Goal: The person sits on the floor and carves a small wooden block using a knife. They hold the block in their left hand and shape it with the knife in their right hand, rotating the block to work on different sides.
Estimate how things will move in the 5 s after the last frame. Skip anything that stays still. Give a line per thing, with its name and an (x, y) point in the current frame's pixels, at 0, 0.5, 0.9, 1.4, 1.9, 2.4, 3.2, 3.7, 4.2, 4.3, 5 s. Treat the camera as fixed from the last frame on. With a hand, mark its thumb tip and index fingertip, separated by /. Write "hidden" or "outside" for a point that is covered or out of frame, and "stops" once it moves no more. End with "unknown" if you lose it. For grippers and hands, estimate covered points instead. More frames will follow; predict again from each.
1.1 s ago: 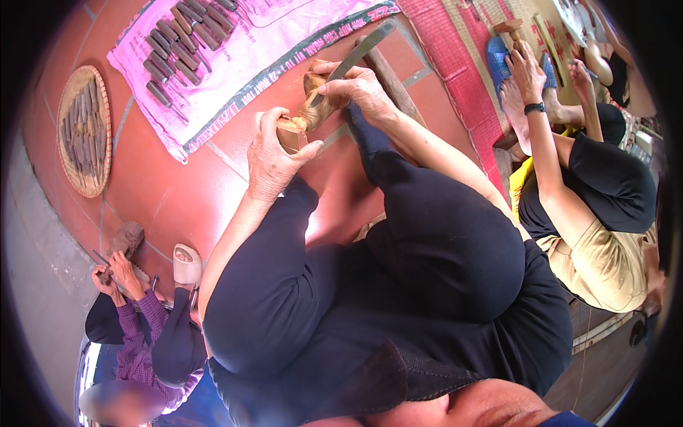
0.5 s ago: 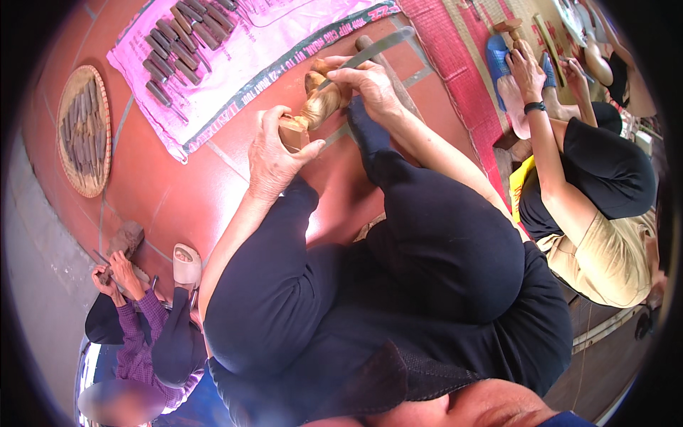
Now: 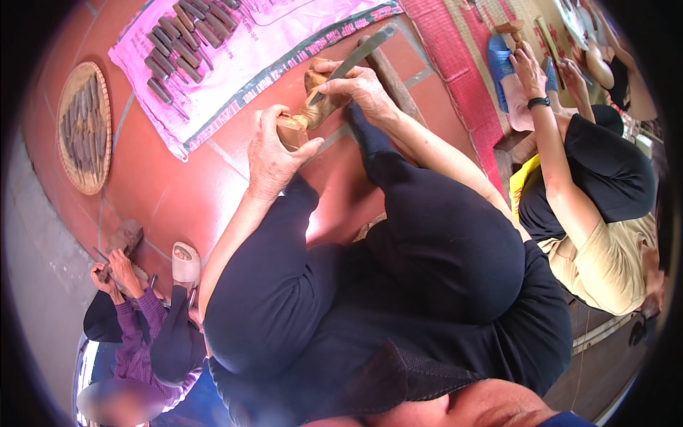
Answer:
long metal carving knife: (350, 61) (369, 52) (369, 54) (350, 62) (366, 51) (356, 55) (348, 59) (359, 51) (341, 56) stops
left hand: (320, 142)/(287, 111) (321, 146)/(289, 112) (321, 146)/(288, 112) (319, 144)/(286, 112) (318, 143)/(284, 112) (319, 143)/(286, 111) (311, 137)/(277, 110) (304, 133)/(269, 109) stops
right hand: (325, 86)/(319, 73) (338, 75)/(335, 64) (338, 74)/(334, 64) (324, 84)/(319, 74) (335, 73)/(330, 66) (329, 78)/(321, 67) (321, 86)/(313, 75) (326, 73)/(319, 58) (313, 82)/(304, 66) (316, 77)/(308, 60) (319, 78)/(308, 62)

